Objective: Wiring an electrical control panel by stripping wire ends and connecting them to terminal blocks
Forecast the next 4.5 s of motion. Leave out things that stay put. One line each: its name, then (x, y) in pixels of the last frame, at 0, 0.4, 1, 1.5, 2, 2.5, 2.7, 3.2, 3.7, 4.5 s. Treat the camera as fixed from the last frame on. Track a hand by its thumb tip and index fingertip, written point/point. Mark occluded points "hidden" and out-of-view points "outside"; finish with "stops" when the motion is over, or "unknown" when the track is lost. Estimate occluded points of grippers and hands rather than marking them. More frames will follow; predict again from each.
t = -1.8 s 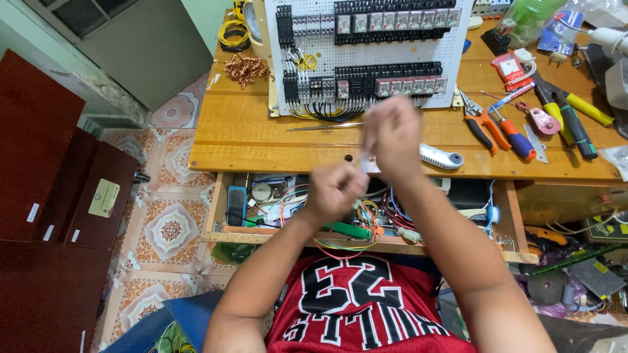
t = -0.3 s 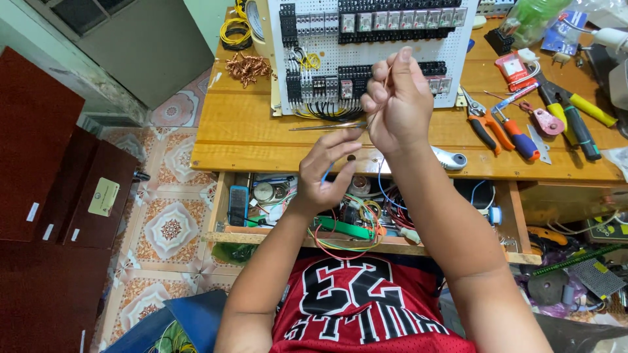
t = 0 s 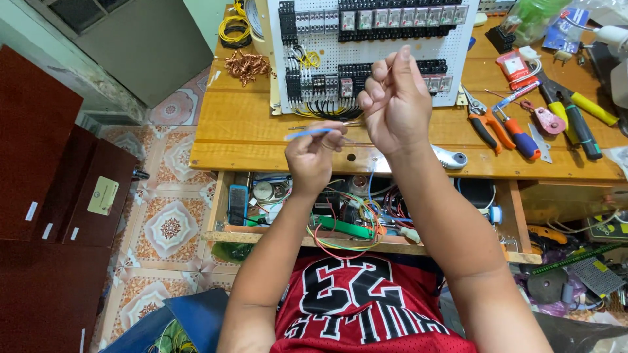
long blue wire with copper core: (372, 176) (360, 170) (348, 169) (344, 169) (311, 149) (369, 172) (368, 155) (371, 162) (372, 167) (420, 142)
short blue insulation piece: (309, 132) (283, 98) (289, 105) (287, 108) (270, 114) (251, 97) (237, 93) hidden hidden hidden
left hand: (338, 130)/(340, 127) (305, 109)/(316, 112) (298, 111)/(309, 114) (295, 115)/(305, 121) (283, 114)/(287, 119) (272, 108)/(273, 115) (242, 110)/(242, 116) (189, 100)/(183, 100) (315, 106)/(316, 93) (403, 145)/(409, 152)
right hand: (404, 52)/(390, 62) (384, 82)/(376, 77) (346, 129)/(345, 113) (334, 140)/(331, 140) (312, 180)/(312, 184) (382, 101)/(379, 111) (399, 111)/(400, 119) (412, 119)/(408, 125) (421, 114)/(415, 119) (501, 44)/(491, 62)

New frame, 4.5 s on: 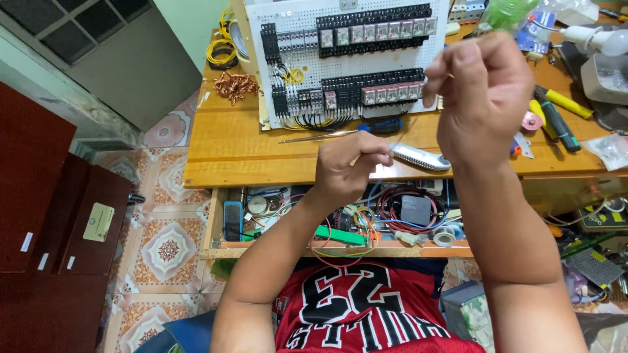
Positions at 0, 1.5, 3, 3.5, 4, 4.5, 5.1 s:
long blue wire with copper core: (397, 145) (418, 154) (386, 157) (469, 169) (450, 160) stops
silver utility knife: (420, 157) (420, 157) (398, 141) (390, 150) (357, 155) (355, 159) (354, 165)
left hand: (382, 149)/(389, 155) (305, 119)/(303, 121) (309, 132)/(314, 133) (308, 132)/(311, 133) (301, 131)/(303, 133) (301, 135)/(293, 129) (331, 187)/(339, 187)
right hand: (458, 52)/(452, 68) (485, 176)/(495, 179) (408, 158)/(410, 141) (382, 160)/(383, 140) (366, 161)/(358, 151) (362, 162)/(361, 157) (363, 167)/(366, 163)

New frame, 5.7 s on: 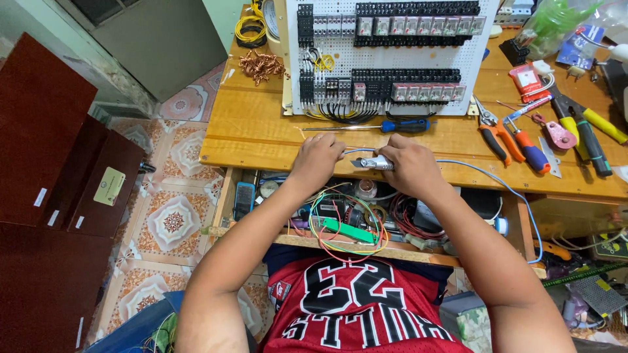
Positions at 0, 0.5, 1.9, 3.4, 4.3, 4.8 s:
silver utility knife: (379, 163) (380, 165) (388, 157) (369, 148) (360, 150) (347, 149)
left hand: (343, 154)/(341, 150) (343, 145)/(340, 146) (333, 145)/(341, 152) (331, 148)/(340, 154) (331, 146)/(331, 147) (328, 146)/(328, 148)
right hand: (385, 166)/(387, 161) (386, 168)/(378, 154) (403, 161)/(397, 154) (366, 153)/(365, 143) (362, 156)/(357, 146) (354, 151)/(351, 147)

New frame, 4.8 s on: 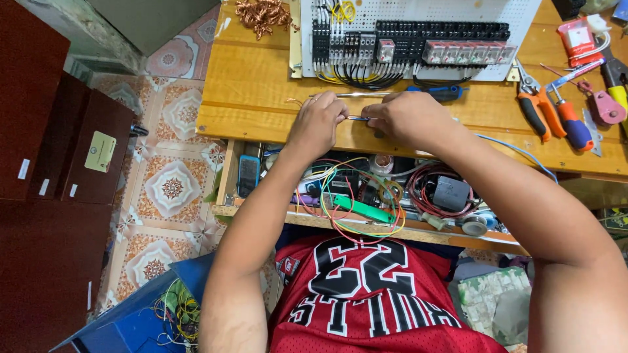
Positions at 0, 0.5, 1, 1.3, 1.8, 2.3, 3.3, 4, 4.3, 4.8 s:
long blue wire with copper core: (496, 140) (500, 142) (509, 146) (506, 144) (508, 145) (353, 118) (509, 145) stops
silver utility knife: (365, 120) (360, 119) (360, 118) (419, 149) (421, 149) (423, 149) (428, 151) (432, 151) (459, 116) (458, 115)

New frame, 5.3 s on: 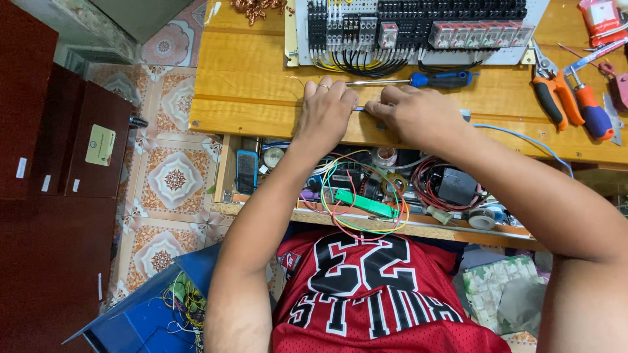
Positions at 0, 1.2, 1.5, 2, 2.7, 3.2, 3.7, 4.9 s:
long blue wire with copper core: (505, 131) (360, 113) (513, 139) (504, 138) (522, 139) (517, 138) (537, 146) (572, 169)
silver utility knife: (463, 116) (365, 110) (458, 110) (456, 105) (478, 104) (466, 106) (417, 107) (616, 166)
left hand: (356, 103)/(350, 106) (357, 115)/(351, 110) (360, 106)/(350, 105) (358, 104)/(349, 104) (355, 101)/(349, 103) (352, 100)/(344, 102) (350, 103)/(352, 99) (410, 136)/(421, 132)
right hand: (385, 120)/(375, 112) (379, 114)/(381, 114) (380, 120)/(378, 116) (377, 121)/(372, 112) (379, 113)/(379, 113) (378, 115)/(374, 110) (416, 108)/(412, 96) (431, 118)/(424, 114)

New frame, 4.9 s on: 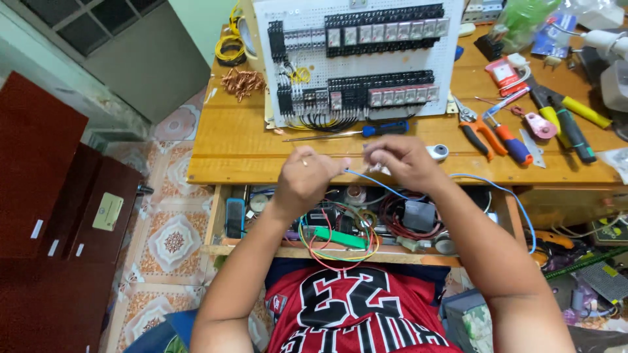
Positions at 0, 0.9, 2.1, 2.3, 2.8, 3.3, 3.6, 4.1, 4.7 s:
long blue wire with copper core: (456, 176) (457, 195) (353, 204) (351, 201) (341, 193) (336, 185) (336, 187) (351, 173) (343, 145)
left hand: (342, 165)/(350, 161) (356, 170)/(349, 171) (345, 155)/(338, 159) (348, 163)/(339, 162) (347, 165)/(338, 163) (344, 151)/(339, 153) (342, 149)/(338, 151) (343, 159)/(340, 156) (312, 147)/(310, 147)
right hand: (371, 156)/(366, 153) (351, 181)/(350, 164) (353, 166)/(353, 155) (354, 168)/(355, 164) (349, 175)/(355, 179) (345, 179)/(355, 183) (347, 179)/(354, 184) (363, 146)/(358, 150) (366, 144)/(368, 144)

